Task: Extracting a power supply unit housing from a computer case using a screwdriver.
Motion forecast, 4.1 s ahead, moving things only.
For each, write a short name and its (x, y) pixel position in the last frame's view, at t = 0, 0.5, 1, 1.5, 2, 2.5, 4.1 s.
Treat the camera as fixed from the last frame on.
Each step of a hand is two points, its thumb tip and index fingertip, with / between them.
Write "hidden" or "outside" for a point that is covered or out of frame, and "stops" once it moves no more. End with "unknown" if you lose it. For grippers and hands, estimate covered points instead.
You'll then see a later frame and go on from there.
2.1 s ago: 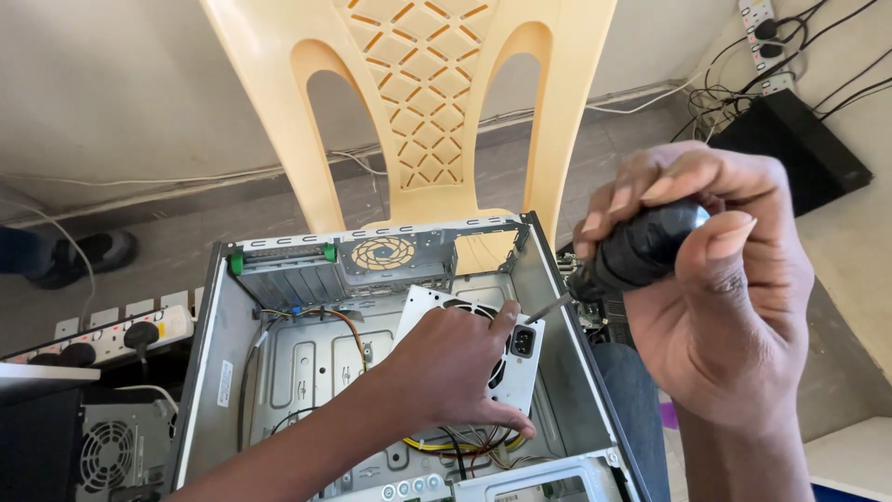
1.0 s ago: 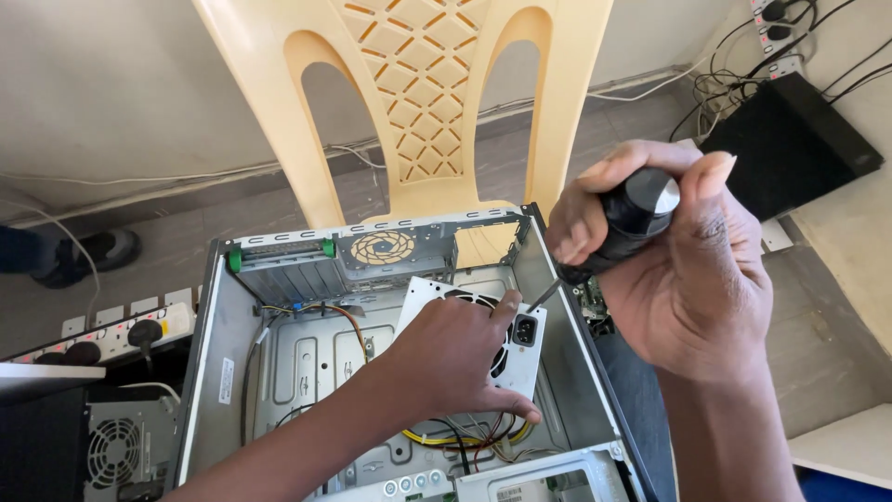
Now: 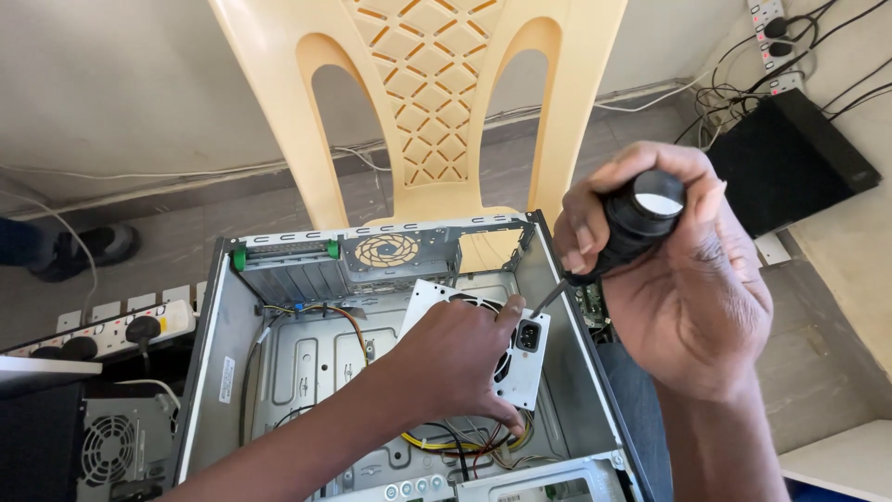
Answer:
black and yellow screwdriver: (630, 226) (636, 223) (636, 219) (627, 229) (634, 203) (660, 182) (722, 249)
left hand: (522, 440)/(519, 297) (523, 438)/(518, 297) (518, 443)/(512, 303) (512, 440)/(507, 306) (529, 433)/(523, 295) (533, 432)/(523, 295) (519, 413)/(517, 322)
right hand: (706, 223)/(620, 181) (720, 196)/(631, 173) (674, 225)/(623, 180) (633, 199)/(626, 222) (723, 178)/(635, 145) (686, 199)/(669, 144) (788, 256)/(737, 205)

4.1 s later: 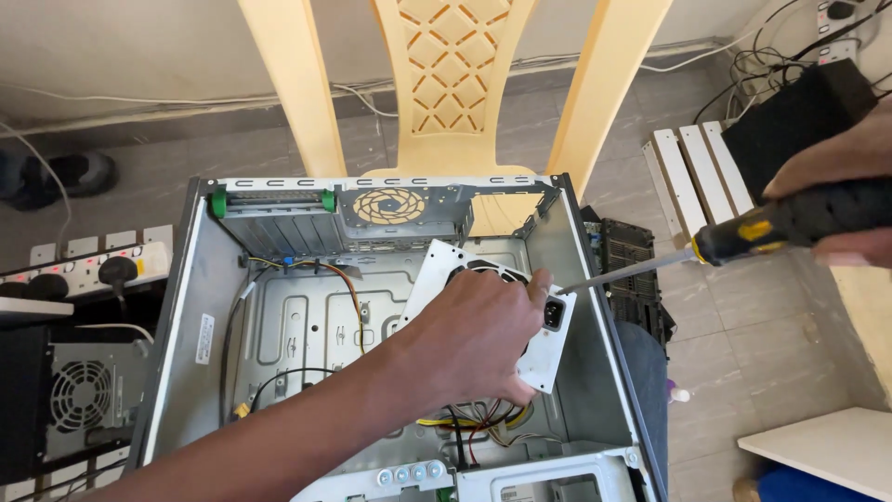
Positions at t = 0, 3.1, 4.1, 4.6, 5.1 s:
black and yellow screwdriver: (774, 227) (702, 243) (722, 239) (723, 275) (744, 247)
silver power supply unit: (488, 318) (492, 319) (500, 328) (500, 329) (508, 331)
left hand: (529, 397)/(533, 295) (516, 362)/(546, 273) (584, 430)/(554, 276) (520, 303)/(549, 290) (583, 410)/(556, 280)
right hand: (850, 242)/(806, 178) (742, 286)/(684, 243) (704, 230)/(715, 199) (707, 289)/(690, 226) (677, 284)/(682, 251)

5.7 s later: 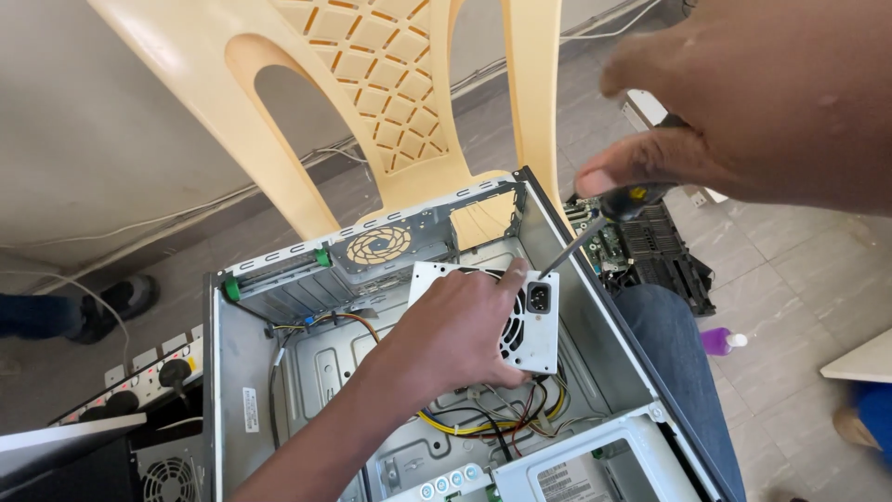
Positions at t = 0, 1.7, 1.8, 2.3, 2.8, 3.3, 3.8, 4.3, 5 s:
black and yellow screwdriver: (630, 198) (755, 231) (735, 227) (701, 229) (704, 227) (709, 222) (713, 221) (711, 224) (626, 221)
left hand: (519, 384)/(520, 265) (538, 385)/(509, 250) (542, 385)/(512, 253) (543, 383)/(512, 255) (544, 382)/(513, 254) (544, 380)/(512, 253) (545, 380)/(512, 258) (547, 381)/(514, 255) (530, 378)/(520, 250)
right hand: (598, 197)/(636, 115) (808, 245)/(742, 206) (802, 249)/(724, 209) (757, 237)/(683, 203) (755, 240)/(685, 206) (763, 235)/(689, 204) (763, 237)/(697, 208) (765, 236)/(698, 207) (615, 239)/(617, 211)

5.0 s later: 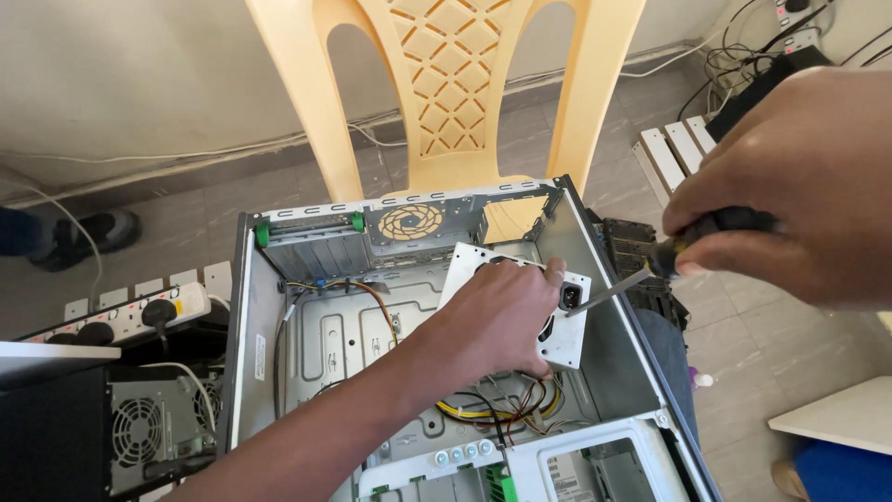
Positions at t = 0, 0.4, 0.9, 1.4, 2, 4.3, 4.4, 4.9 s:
black and yellow screwdriver: (686, 247) (662, 259) (688, 240) (675, 219) (751, 233) (659, 302) (655, 298) (629, 301)
silver power supply unit: (511, 307) (508, 304) (510, 304) (511, 306) (524, 316) (499, 330) stops
left hand: (545, 379)/(556, 258) (542, 374)/(550, 263) (547, 393)/(553, 259) (566, 350)/(551, 258) (573, 364)/(549, 288) (543, 306)/(542, 294) stops
right hand: (675, 260)/(676, 237) (689, 258)/(640, 252) (651, 186)/(772, 165) (878, 163)/(853, 91) (882, 208)/(715, 190) (714, 302)/(742, 326) (718, 296)/(744, 321) (745, 274)/(741, 282)

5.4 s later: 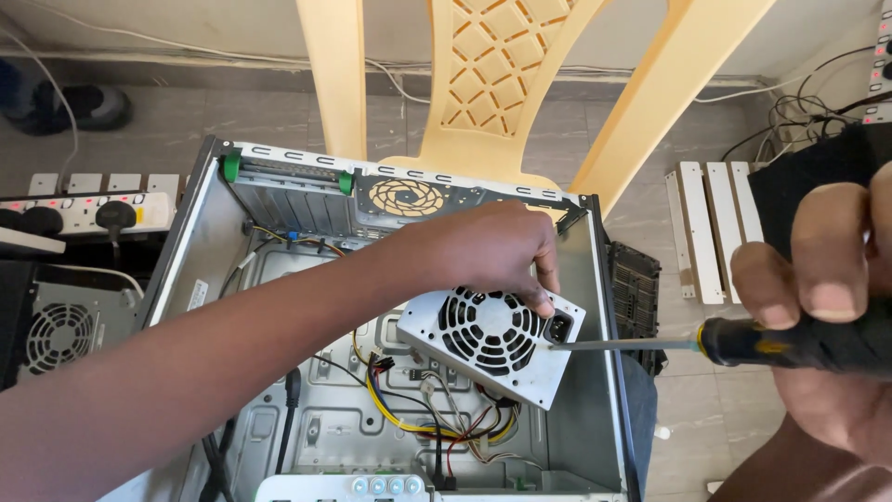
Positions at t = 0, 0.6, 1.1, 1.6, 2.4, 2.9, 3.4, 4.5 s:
black and yellow screwdriver: (746, 343) (702, 353) (728, 360) (785, 368) outside outside outside (655, 256)
silver power supply unit: (492, 332) (489, 335) (499, 328) (496, 324) (485, 323) (470, 316) stops
left hand: (549, 318)/(554, 305) (550, 318)/(556, 306) (550, 375)/(517, 316) (553, 365)/(531, 307) (567, 366)/(562, 295) (607, 350)/(587, 302) (692, 206)/(694, 240) (659, 176)/(722, 213)
right hand: (855, 366)/outside (846, 368)/(868, 385) outside/(889, 352) outside outside outside (804, 347)/(792, 347) (652, 274)/(658, 256)

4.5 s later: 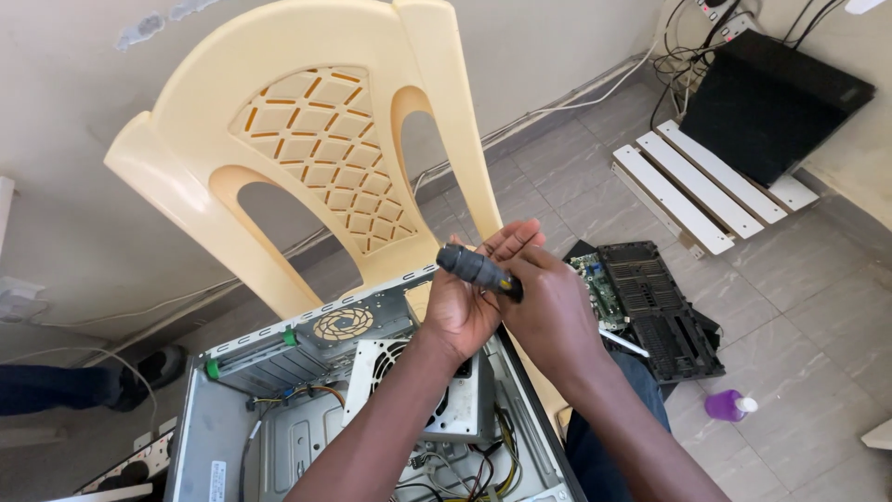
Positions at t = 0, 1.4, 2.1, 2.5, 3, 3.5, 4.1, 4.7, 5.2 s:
black and yellow screwdriver: (495, 279) (494, 273) (698, 420) (655, 411) (654, 408) (663, 428) (715, 454) (540, 376) (594, 366)
silver power supply unit: (418, 390) (418, 390) (409, 386) (399, 384) (387, 381) (376, 379) (423, 339) (384, 384) (374, 405)
left hand: (452, 229)/(521, 224) (495, 241)/(536, 228) (417, 430)/(423, 341) unknown
right hand: (501, 292)/(498, 277) (520, 304)/(509, 290) (679, 415)/(695, 440) (645, 406)/(643, 420) (639, 400)/(639, 412) (647, 424)/(647, 438) (682, 427)/(697, 464) (492, 431)/(501, 369) (547, 383)/(555, 388)

